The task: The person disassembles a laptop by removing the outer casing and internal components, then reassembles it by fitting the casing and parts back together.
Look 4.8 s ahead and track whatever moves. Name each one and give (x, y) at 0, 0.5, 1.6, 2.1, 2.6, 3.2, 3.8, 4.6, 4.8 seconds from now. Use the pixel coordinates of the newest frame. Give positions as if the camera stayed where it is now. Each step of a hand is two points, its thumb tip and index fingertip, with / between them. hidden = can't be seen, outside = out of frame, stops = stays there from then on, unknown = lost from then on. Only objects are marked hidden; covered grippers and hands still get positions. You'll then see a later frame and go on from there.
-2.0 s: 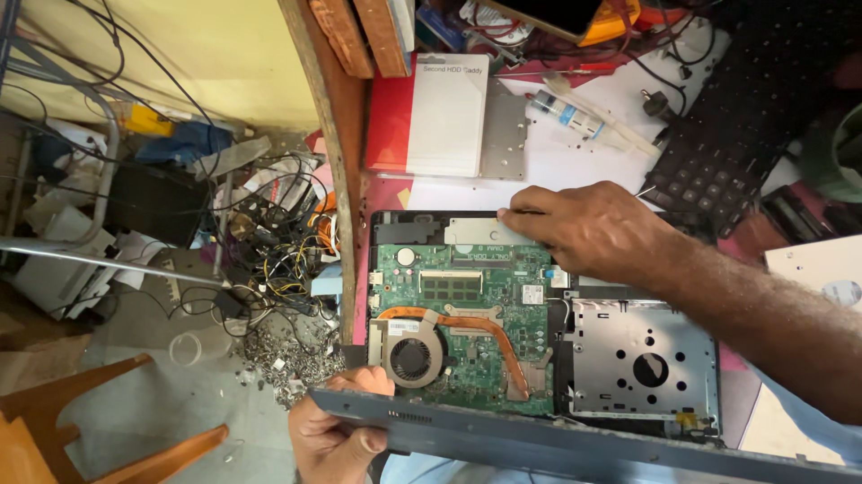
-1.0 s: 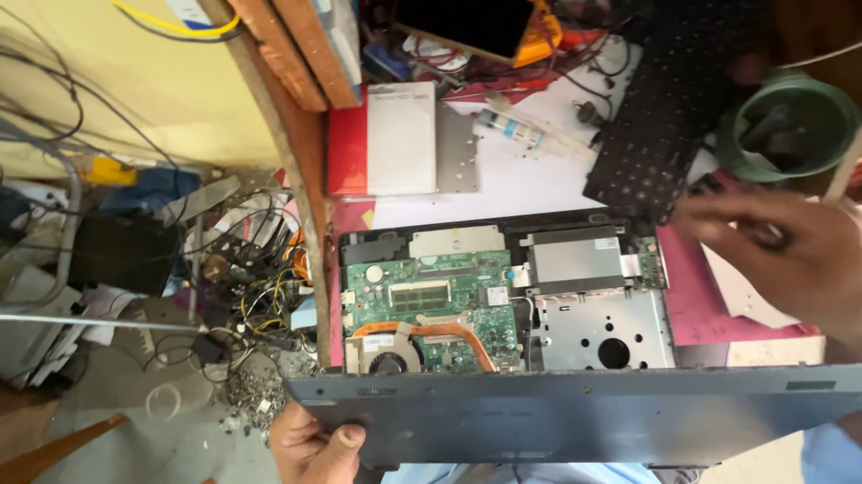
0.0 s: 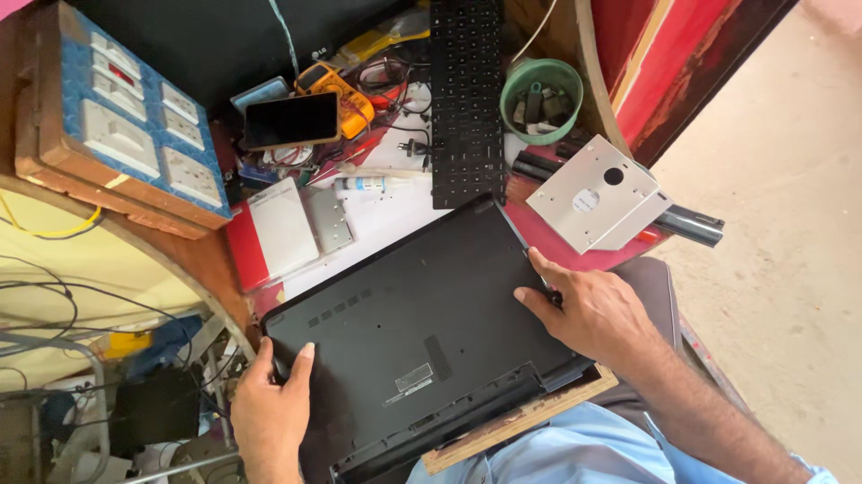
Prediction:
black laptop bottom cover: (420, 336) (424, 331) (431, 325) (425, 318) (408, 325) (416, 359) (395, 395) (438, 459) (445, 456)
black laptop body: (420, 342) (420, 342) (420, 342) (420, 342) (408, 329) (421, 362) (400, 398) (438, 457) (442, 455)
black-handled screwdriver: (554, 296) (561, 293) (573, 294) (583, 288) (604, 339) (575, 339) (585, 336) (602, 331) (606, 321)
left hand: (308, 349)/(268, 339) (306, 342)/(265, 342) (291, 357)/(272, 346) (295, 365)/(271, 365) (284, 454)/(305, 450) (288, 444)/(305, 442) (259, 451)/(268, 439) (253, 480)/(252, 446) (265, 480)/(272, 460)
right hand: (521, 297)/(535, 250) (526, 295)/(544, 249) (530, 300)/(551, 246) (542, 291)/(559, 261) (567, 341)/(552, 329) (536, 345)/(542, 354) (569, 364)/(556, 367) (568, 356)/(555, 340) (573, 359)/(564, 340)

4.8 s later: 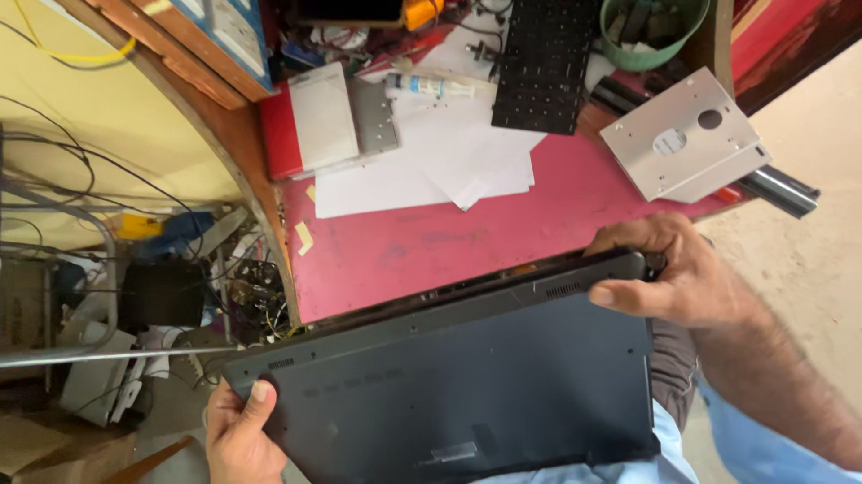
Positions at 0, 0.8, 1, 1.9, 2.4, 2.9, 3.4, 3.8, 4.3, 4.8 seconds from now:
black laptop bottom cover: (451, 383) (472, 397) (477, 385) (446, 295) (504, 307) (494, 300) (513, 278) (533, 269) (448, 283) (432, 296)
black laptop body: (451, 380) (468, 400) (469, 388) (442, 297) (479, 308) (470, 304) (487, 285) (504, 277) (437, 288) (430, 299)
black-handled screwdriver: (653, 263) hidden hidden (646, 376) (624, 400) (604, 379) (644, 364) (675, 352) (714, 338) (562, 172)
left hand: (264, 384)/(273, 366) (272, 381)/(282, 355) (270, 377)/(280, 347) (299, 391)/(293, 360) (274, 354)/(278, 340) (264, 368)/(269, 352) (270, 354)/(248, 317) (276, 350)/(238, 322) (273, 378)/(282, 367) (279, 385)/(261, 358)
right hand: (607, 300)/(597, 281) (458, 348)/(486, 302) (609, 277)/(602, 261) (605, 400)/(576, 323) (590, 420)/(556, 324) (574, 385)/(576, 287) (562, 388)/(568, 293) (541, 391)/(544, 300) (705, 360)/(707, 287) (544, 198)/(586, 161)

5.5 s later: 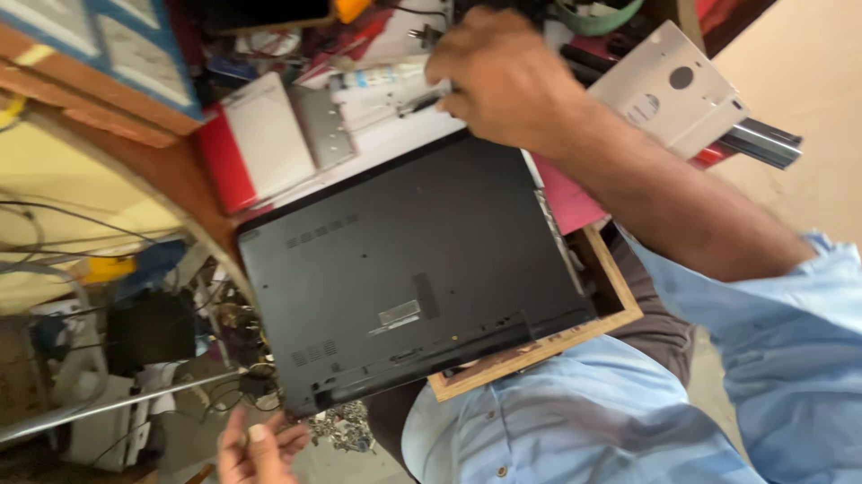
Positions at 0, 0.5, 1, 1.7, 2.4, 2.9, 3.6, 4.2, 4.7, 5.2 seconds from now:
black laptop bottom cover: (411, 269) (411, 269) (439, 263) (436, 254) (458, 240) (464, 241) (449, 249) (415, 256) (413, 254) (407, 251)
black laptop body: (411, 272) (411, 272) (438, 265) (436, 256) (460, 243) (466, 244) (451, 252) (415, 259) (413, 256) (407, 253)
silver hard drive caddy: (667, 97) (667, 97) (683, 116) (634, 221) (587, 237) (562, 230) (559, 236) (566, 248) (560, 241) (554, 228)
left hand: (260, 430)/(241, 417) (384, 324)/(345, 285) (532, 292)/(482, 204) (534, 289)/(483, 198) (534, 288)/(482, 195) (528, 294)/(477, 202) (524, 290)/(471, 205) (264, 343)/(268, 290) (253, 348)/(256, 291) (247, 340)/(242, 289)
right hand: (444, 109)/(442, 84) (703, 124)/(765, 70) (678, 126)/(742, 48) (676, 228)/(683, 186) (600, 265)/(610, 207) (570, 270)/(575, 225) (566, 284)/(561, 228) (576, 259)/(560, 235) (574, 258)/(561, 232) (567, 264)/(559, 222)

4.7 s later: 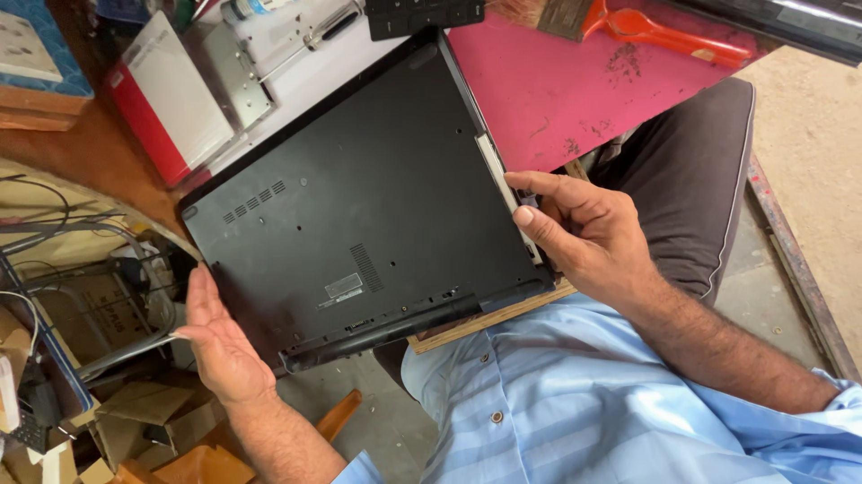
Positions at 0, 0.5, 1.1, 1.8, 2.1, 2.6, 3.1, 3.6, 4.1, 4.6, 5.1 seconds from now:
black laptop bottom cover: (366, 212) (361, 209) (363, 210) (368, 212) (362, 207) (361, 206) (359, 209) (357, 207) (351, 214) stops
black laptop body: (366, 215) (361, 211) (363, 212) (367, 215) (362, 210) (361, 209) (359, 212) (357, 209) (351, 217) stops
silver hard drive caddy: (506, 196) (500, 179) (506, 196) (512, 199) (506, 190) (507, 197) stops
left hand: (176, 333)/(199, 266) (173, 324)/(184, 265) (181, 320)/(188, 265) (181, 325)/(195, 267) (177, 322)/(191, 263) (183, 318)/(188, 266) (176, 318)/(186, 267) (174, 318)/(185, 264) (194, 317)/(190, 270) (428, 348)/(383, 321) (505, 308)/(478, 287)
right hand: (522, 217)/(511, 183) (517, 223)/(509, 171) (538, 246)/(513, 181) (533, 240)/(511, 163) (525, 247)/(509, 161) (531, 240)/(508, 160) (537, 238)/(510, 160) (540, 251)/(531, 180) (548, 299)/(549, 263) stops

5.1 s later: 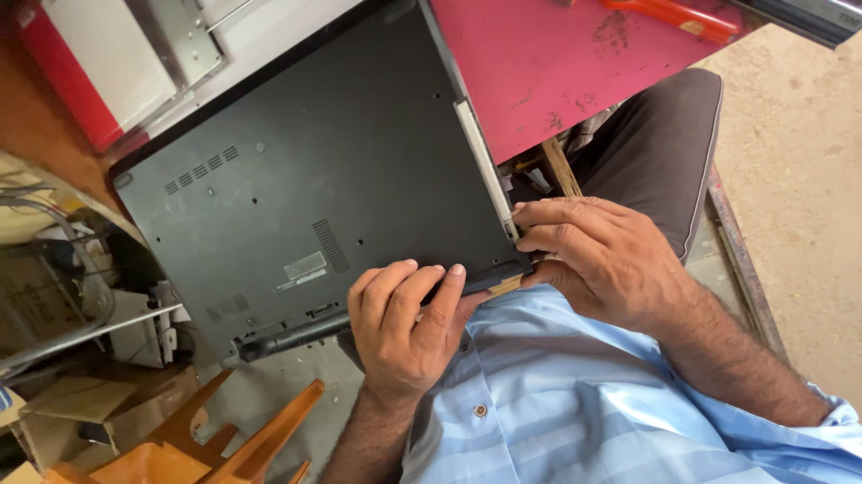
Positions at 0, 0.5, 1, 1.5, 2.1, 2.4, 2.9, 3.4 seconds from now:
black laptop bottom cover: (321, 188) (344, 185) (354, 185) (349, 185) (344, 182) (340, 188) (331, 176) (327, 168)
black laptop body: (321, 191) (344, 188) (356, 189) (351, 189) (347, 186) (343, 192) (331, 179) (327, 171)
silver hard drive caddy: (486, 169) (486, 169) (486, 184) (483, 184) (482, 177) (472, 172) (483, 154) (492, 153)
left hand: (486, 290)/(458, 267) (496, 291)/(440, 234) (491, 300)/(434, 258) (487, 306)/(443, 270) (486, 303)/(436, 268) (483, 293)/(435, 272) (489, 282)/(434, 283) (490, 275)/(429, 295)
right hand: (524, 284)/(529, 241) (528, 299)/(529, 254) (518, 256)/(509, 207) (511, 246)/(500, 158) (490, 261)/(488, 197) (499, 238)/(477, 194) (518, 219)/(518, 202) (537, 209)/(530, 205)

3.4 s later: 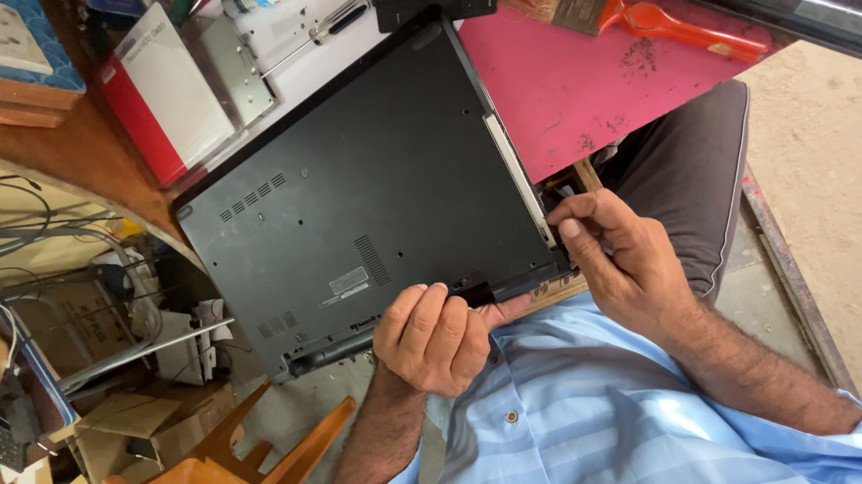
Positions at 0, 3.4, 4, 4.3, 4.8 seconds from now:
black laptop bottom cover: (369, 202) (375, 226) (371, 222) (320, 281) (220, 330)
black laptop body: (369, 204) (377, 229) (379, 226) (332, 286) (244, 341)
silver hard drive caddy: (519, 177) (512, 193) (490, 236) (448, 278) (389, 279)
left hand: (524, 293)/(467, 314) (517, 312)/(453, 332) (489, 380)/(443, 380) (406, 469)/(353, 463) outside
right hand: (565, 227)/(557, 223) (316, 29)/(352, 4) (348, 20)/outside (330, 45)/(395, 6) (304, 45)/(363, 49)

